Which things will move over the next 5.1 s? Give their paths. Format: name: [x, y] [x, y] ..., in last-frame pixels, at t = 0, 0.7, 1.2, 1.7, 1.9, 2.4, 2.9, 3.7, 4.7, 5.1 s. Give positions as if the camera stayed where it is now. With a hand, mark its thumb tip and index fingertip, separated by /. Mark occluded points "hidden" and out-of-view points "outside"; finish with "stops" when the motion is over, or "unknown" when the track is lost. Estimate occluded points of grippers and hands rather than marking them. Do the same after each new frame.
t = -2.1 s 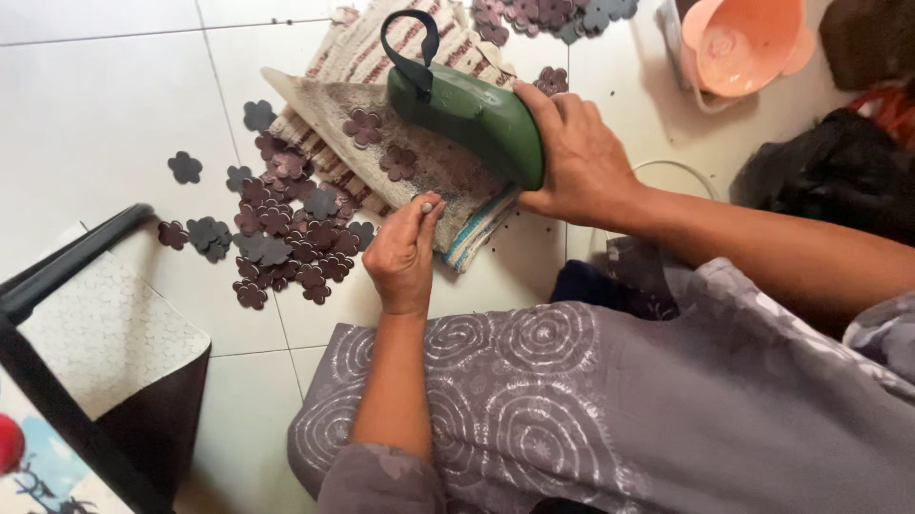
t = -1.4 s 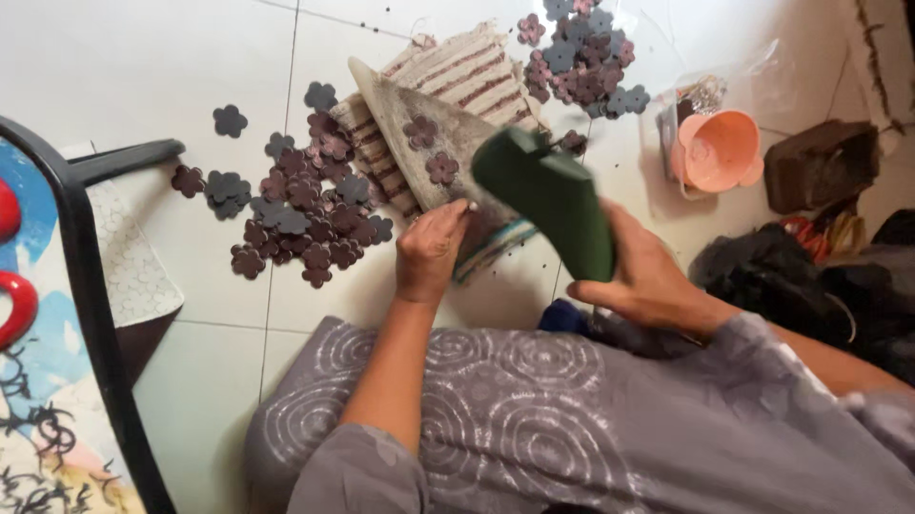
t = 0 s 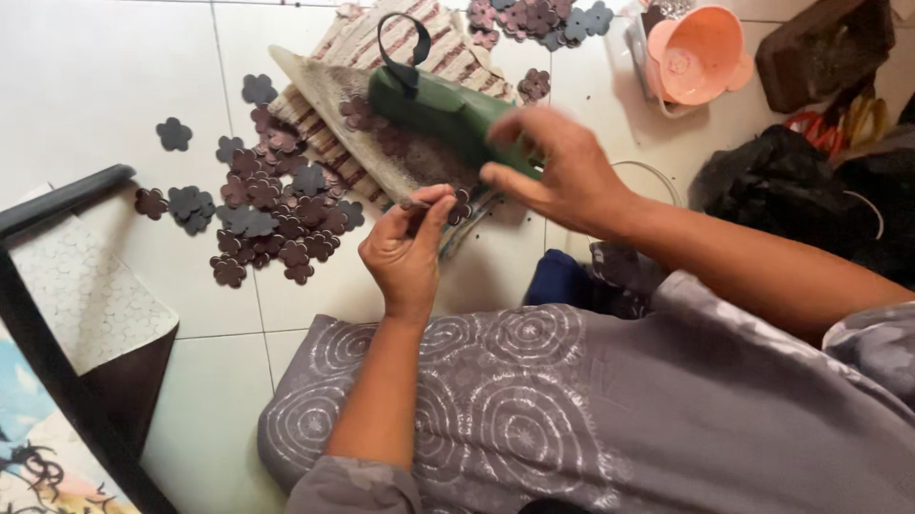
green plastic shoe last: [446, 114] [465, 125] [454, 122] [529, 119] [531, 112] [533, 109] [533, 110] [560, 9] [462, 104] [466, 130]
metal hole punch: [423, 206] [414, 206] [322, 167] [315, 113] [320, 119] [319, 116] [321, 105] [358, 90] [324, 111] [430, 170]
brown leather flower cutout: [459, 208] [498, 217] hidden hidden hidden hidden hidden hidden hidden hidden
brown leather flower cutout: [357, 113] [357, 113] [357, 113] [357, 113] [357, 113] [357, 113] [357, 113] [357, 113] [357, 113] [469, 160]
left hand: [446, 201]/[439, 190] [417, 204]/[432, 198] [341, 172]/[338, 155] [316, 102]/[309, 93] [321, 109]/[314, 102] [321, 107]/[316, 98] [344, 105]/[343, 97] [364, 99]/[356, 73] [345, 110]/[338, 90] [451, 171]/[447, 150]
right hand: [492, 183]/[501, 135] [520, 214]/[514, 194] [502, 199]/[503, 98] [556, 209]/[569, 127] [555, 203]/[569, 124] [556, 202]/[570, 123] [557, 203]/[572, 123] [505, 172]/[540, 38] [492, 208]/[507, 91] [487, 180]/[484, 141]

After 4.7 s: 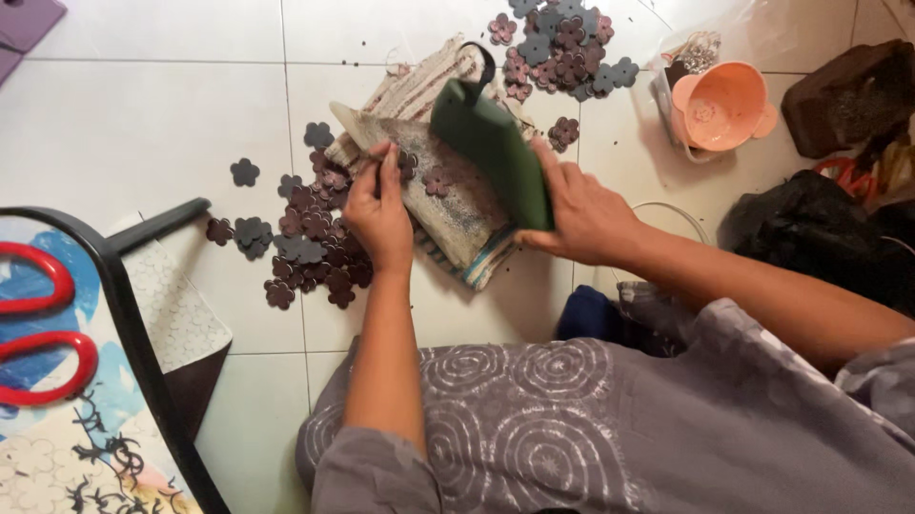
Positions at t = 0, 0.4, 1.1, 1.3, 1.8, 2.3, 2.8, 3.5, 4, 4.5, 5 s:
green plastic shoe last: [496, 150] [499, 169] stops
metal hole punch: [375, 156] [467, 209] [389, 188] [415, 171] [422, 207] hidden hidden hidden hidden hidden hidden
brown leather flower cutout: [406, 166] [502, 200] [544, 166] hidden hidden hidden hidden hidden hidden hidden hidden
brown leather flower cutout: [437, 181] [437, 181] [437, 181] [437, 181] [437, 204] hidden hidden hidden hidden hidden hidden
left hand: [392, 154]/[387, 137] [486, 209]/[483, 191] [407, 189]/[407, 179] [435, 180]/[413, 161] [458, 201]/[448, 200] [435, 232]/[431, 238] [347, 254]/[361, 264] [326, 264]/[345, 276] [354, 379]/[379, 367] [459, 351]/[454, 370] [449, 350]/[444, 370]
right hand: [522, 242]/[537, 138] [518, 218]/[516, 183] [561, 186]/[561, 138] [554, 212]/[559, 148] [547, 246]/[545, 198] [598, 160]/[607, 111] [616, 387]/[626, 386] [693, 387]/[685, 371] [561, 330]/[569, 280] [599, 358]/[605, 341] [710, 319]/[730, 291]

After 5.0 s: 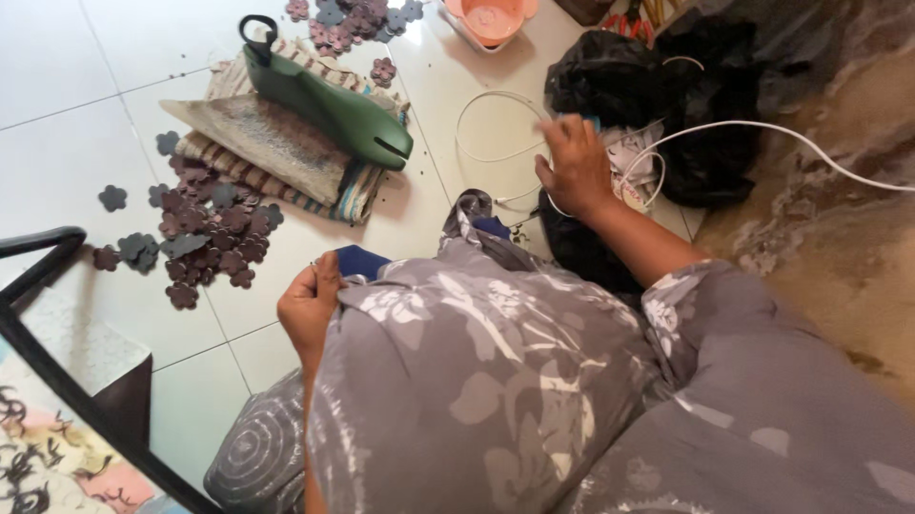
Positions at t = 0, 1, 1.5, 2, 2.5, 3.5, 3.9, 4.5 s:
green plastic shoe last: [329, 106] [329, 106] [329, 106] [329, 106] [329, 106] [329, 106] [299, 90] [313, 66]
metal hole punch: hidden [342, 223] [293, 246] [147, 147] [149, 232] [160, 202] [206, 153] [249, 150]
left hand: [329, 256]/[342, 285] [364, 208]/[351, 230] [300, 232]/[311, 250] [118, 111]/[124, 100] [128, 218]/[110, 200] [151, 195]/[139, 182] [211, 145]/[191, 135] [259, 145]/[238, 134]
right hand: [538, 154]/[539, 123] [597, 69]/[569, 63] [441, 205]/[419, 195] [420, 249]/[401, 246] [275, 211]/[264, 212] [279, 134]/[275, 149] [336, 164]/[321, 53] [362, 124]/[355, 59]

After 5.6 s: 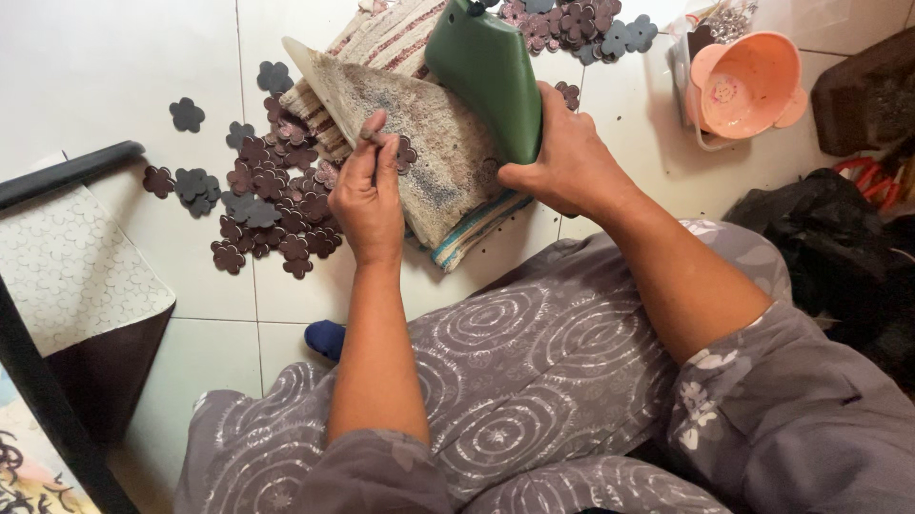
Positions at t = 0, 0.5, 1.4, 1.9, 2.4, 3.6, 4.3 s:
green plastic shoe last: [489, 80] [487, 74] [458, 135] [801, 103] [809, 97] [451, 170] [451, 170]
metal hole punch: [379, 138] [383, 137] [401, 124] [407, 125] [408, 127] [414, 150] [315, 138]
brown leather flower cutout: [402, 153] [402, 153] hidden hidden hidden [445, 139] [477, 142]
left hand: [392, 142]/[383, 120] [396, 141]/[388, 128] [401, 133]/[396, 115] [410, 133]/[396, 119] [411, 135]/[397, 116] [434, 146]/[426, 130] [339, 137]/[353, 131]
right hand: [507, 176]/[536, 85] [501, 177]/[533, 71] [496, 232]/[509, 126] [520, 225]/[601, 116] [540, 218]/[654, 118] [465, 156]/[460, 135] [494, 137]/[488, 146]

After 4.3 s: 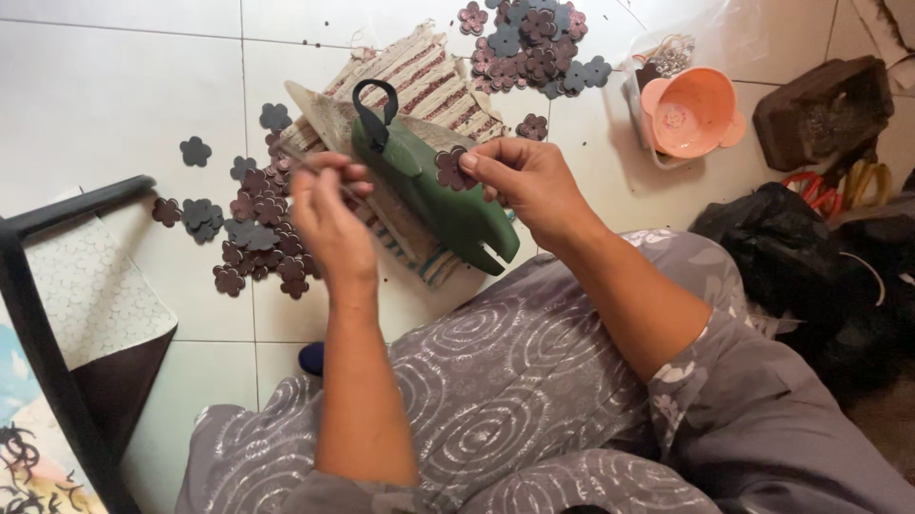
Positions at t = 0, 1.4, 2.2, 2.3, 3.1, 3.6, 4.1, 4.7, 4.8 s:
green plastic shoe last: [433, 193] [421, 159] [460, 128] [459, 127] [457, 126] [457, 126] [456, 126] [453, 132] [459, 125]
metal hole punch: [312, 167] [313, 169] [336, 165] [340, 160] [351, 169] [352, 168] [363, 168] [373, 169] [373, 166]
brown leather flower cutout: hidden [356, 169] [381, 179] stops
left hand: [333, 166]/[345, 160] [340, 177]/[337, 169] [346, 165]/[337, 152] [350, 164]/[341, 151] [358, 171]/[354, 160] [363, 172]/[358, 159] [373, 177]/[371, 164] stops
right hand: [469, 162]/[465, 170] [452, 231]/[466, 141] [467, 198]/[497, 127] [466, 199]/[498, 128] [462, 202]/[493, 125] [462, 203]/[495, 126] [462, 203]/[494, 124] [458, 211]/[494, 121] [460, 200]/[497, 110]

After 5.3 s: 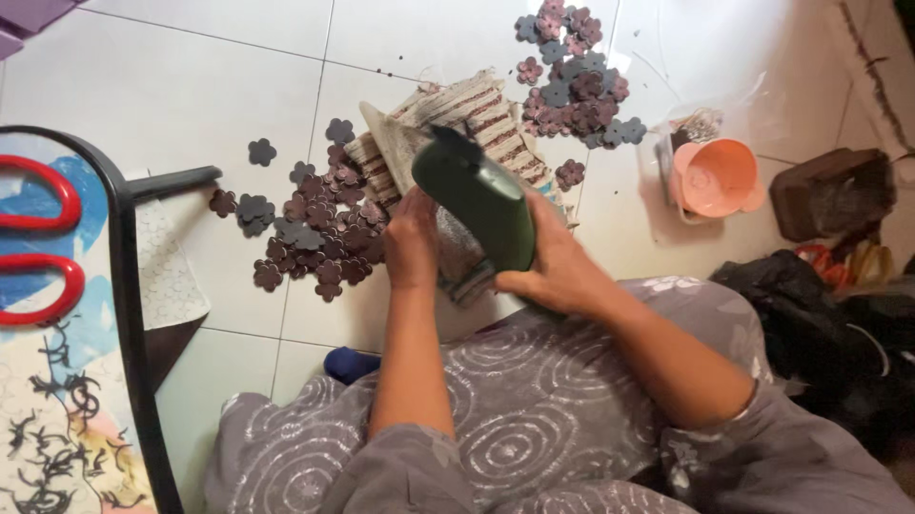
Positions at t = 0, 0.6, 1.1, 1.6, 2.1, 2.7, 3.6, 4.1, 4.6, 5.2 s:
green plastic shoe last: [480, 200] [492, 178] [473, 191] [485, 207] [485, 207] [485, 207] [475, 195] [495, 174] [493, 161] [493, 161]
metal hole punch: [432, 186] [438, 183] [402, 175] [436, 179] [276, 188] [221, 206] [344, 197] [398, 201] [410, 204] [415, 201]
brown leather flower cutout: hidden hidden [432, 180] [496, 194] hidden hidden hidden hidden hidden hidden
left hand: [432, 191]/[429, 173] [430, 189]/[430, 174] [415, 183]/[413, 165] [439, 181]/[445, 169] [297, 188]/[262, 162] [237, 204]/[216, 188] [341, 193]/[337, 181] [413, 205]/[402, 191] [425, 211]/[421, 199] [427, 209]/[423, 196]
right hand: [503, 271]/[525, 189] [501, 250]/[525, 179] [478, 222]/[515, 154] [511, 195]/[520, 166] [560, 161]/[579, 123] [364, 241]/[359, 232] [473, 242]/[510, 150] [512, 251]/[537, 163] [507, 244]/[539, 164] [507, 245]/[538, 164]

